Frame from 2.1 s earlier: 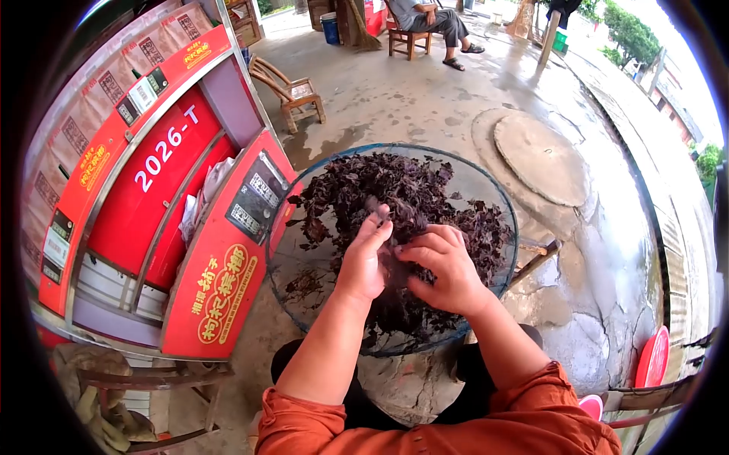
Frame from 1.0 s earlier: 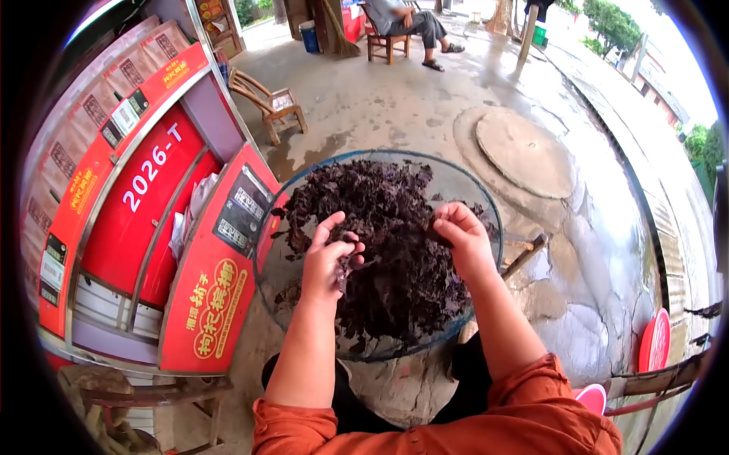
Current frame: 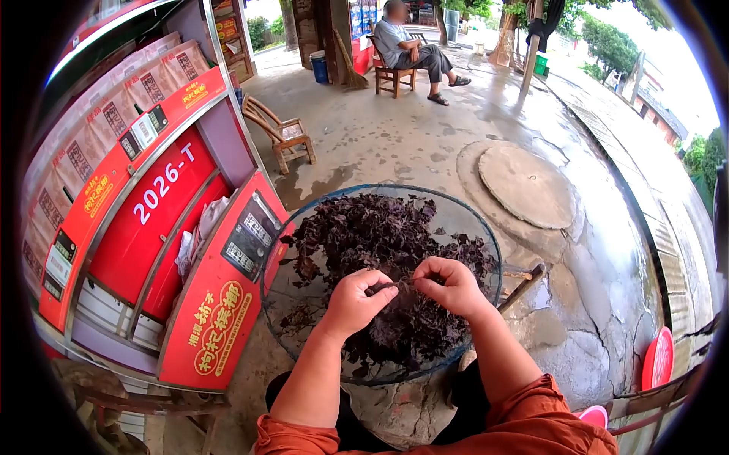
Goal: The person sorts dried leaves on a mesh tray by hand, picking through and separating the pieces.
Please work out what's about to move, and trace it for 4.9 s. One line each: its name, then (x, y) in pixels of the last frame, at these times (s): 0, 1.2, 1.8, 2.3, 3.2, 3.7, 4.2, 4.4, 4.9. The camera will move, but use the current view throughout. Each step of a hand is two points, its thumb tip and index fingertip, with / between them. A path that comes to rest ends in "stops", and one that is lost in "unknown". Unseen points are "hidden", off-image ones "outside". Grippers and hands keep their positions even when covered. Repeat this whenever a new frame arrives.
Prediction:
handful of dried purple leaves: (390, 289) (368, 281) (395, 287) (398, 289) (395, 286) (399, 292) (377, 281) (395, 281) (392, 288)
left hand: (395, 290)/(390, 287) (387, 278)/(383, 282) (401, 289)/(399, 288) (406, 290)/(404, 291) (401, 287)/(399, 286) (404, 293)/(402, 292) (392, 279)/(392, 280) (405, 280)/(403, 280) (400, 285)/(398, 282)
right hand: (418, 284)/(417, 282) (456, 250)/(454, 244) (410, 279)/(409, 280) (415, 276)/(414, 278) (406, 293)/(407, 290) (410, 297)/(411, 296) (454, 254)/(457, 248) (411, 287)/(409, 277) (417, 290)/(417, 290)

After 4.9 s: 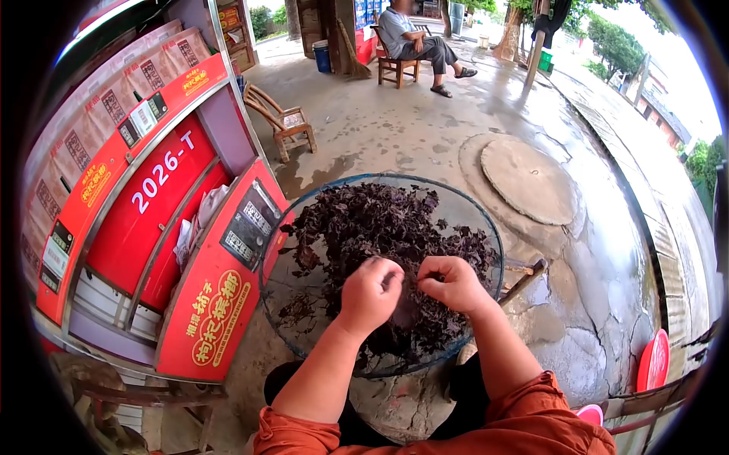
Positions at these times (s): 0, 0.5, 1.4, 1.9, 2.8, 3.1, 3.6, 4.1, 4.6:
handful of dried purple leaves: (394, 280) (399, 270) (374, 268) (399, 274) (404, 272) (401, 272) (394, 269) (402, 281) (405, 268)
left hand: (403, 277)/(400, 273) (400, 272)/(402, 268) (389, 268)/(389, 270) (402, 272)/(402, 274) (408, 273)/(409, 271) (400, 270)/(399, 269) (398, 271)/(398, 260) (398, 300)/(402, 247) (397, 273)/(396, 254)
right hand: (420, 282)/(419, 282) (432, 259)/(432, 252) (441, 251)/(439, 243) (411, 276)/(411, 279) (415, 274)/(416, 272) (411, 282)/(413, 279) (455, 239)/(456, 242) (406, 294)/(400, 281) (421, 262)/(420, 266)

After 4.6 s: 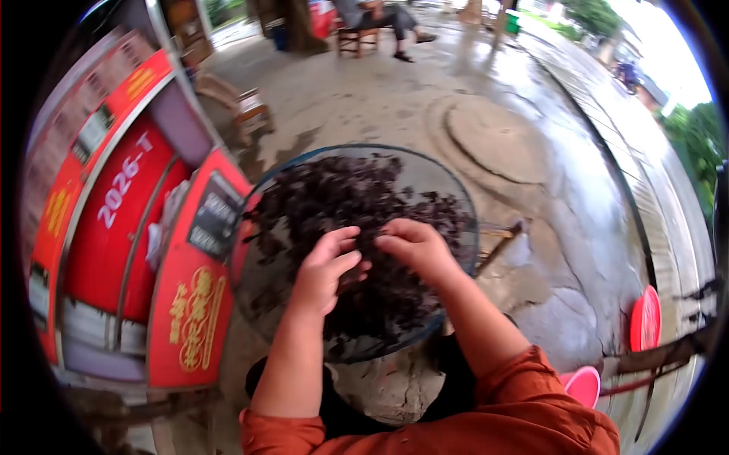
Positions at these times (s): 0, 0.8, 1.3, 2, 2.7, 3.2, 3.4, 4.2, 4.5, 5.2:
left hand: (355, 253)/(354, 231) (355, 255)/(347, 222) (356, 247)/(355, 239) (344, 250)/(349, 247) (347, 261)/(352, 259) (355, 247)/(353, 242) (355, 249)/(354, 243) (360, 249)/(358, 245) (361, 251)/(357, 244) (364, 254)/(363, 246)
right hand: (380, 239)/(381, 243) (379, 246)/(382, 239) (378, 235)/(377, 229) (374, 250)/(373, 237) (372, 260)/(371, 257) (384, 240)/(385, 229) (374, 250)/(375, 246) (409, 219)/(407, 220) (374, 251)/(375, 248) (376, 248)/(378, 250)

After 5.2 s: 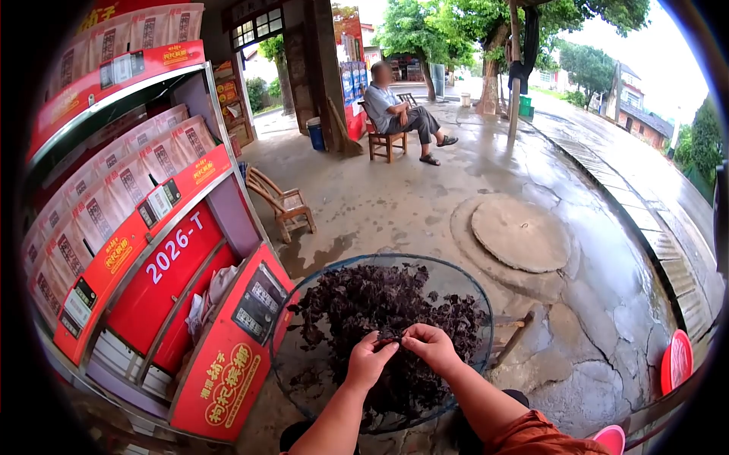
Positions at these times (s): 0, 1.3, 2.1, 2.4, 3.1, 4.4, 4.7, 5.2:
handful of dried purple leaves: (390, 338) (391, 341) (364, 330) (373, 333) (402, 336) (392, 343) (382, 341) (394, 336)
left hand: (394, 344)/(394, 339) (397, 347)/(396, 340) (371, 329)/(369, 325) (381, 334)/(380, 329) (396, 338)/(395, 332) stops
right hand: (403, 339)/(405, 341) (410, 349)/(412, 348) (434, 324)/(437, 327) (421, 326)/(418, 321) (405, 334)/(405, 332) (418, 326)/(413, 325) (432, 317)/(437, 323) (405, 335)/(407, 340)

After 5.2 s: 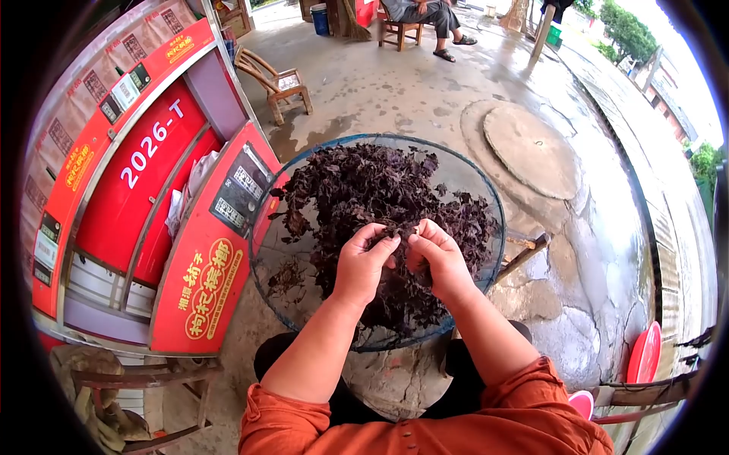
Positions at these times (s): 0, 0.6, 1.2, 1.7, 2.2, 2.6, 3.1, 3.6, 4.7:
handful of dried purple leaves: (399, 233) (389, 234) (374, 240) (405, 237) (402, 234) (385, 245) (398, 244) (400, 231) (354, 218)
left hand: (395, 235)/(394, 233) (387, 229)/(387, 233) (391, 237)/(390, 241) (411, 242)/(411, 228) (399, 236)/(397, 242) (403, 241)/(402, 246) (391, 226)/(406, 217) (384, 232)/(388, 221) (356, 216)/(358, 198)
right hand: (413, 233)/(415, 240) (433, 228)/(433, 214) (457, 210)/(458, 219) (421, 247)/(425, 251) (419, 244)/(421, 234) (456, 211)/(454, 214) (411, 243)/(410, 238) (440, 210)/(420, 218) (445, 186)/(445, 190)

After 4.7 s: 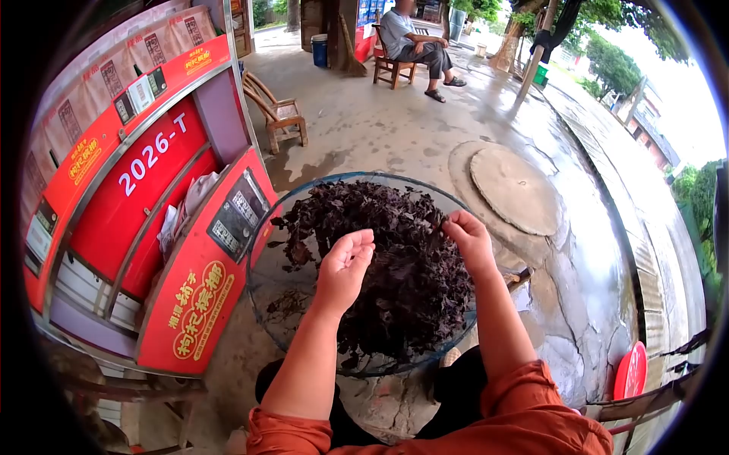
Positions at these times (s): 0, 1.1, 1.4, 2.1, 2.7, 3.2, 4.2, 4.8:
handful of dried purple leaves: (367, 250) (395, 257) (393, 261) (389, 256) (413, 264) (400, 265) (404, 268) (408, 273)
left hand: (370, 248)/(370, 233) (366, 250)/(369, 244) (385, 258)/(383, 249) (376, 251)/(374, 245) (407, 270)/(407, 260) (400, 270)/(402, 256) (406, 277)/(399, 245) (404, 280)/(406, 259)
right hand: (445, 225)/(445, 228) (437, 259)/(427, 243) (402, 278)/(401, 273) (413, 268)/(415, 259) (425, 254)/(427, 257) (445, 246)/(444, 251) (413, 280)/(413, 281) (414, 291)/(419, 287)

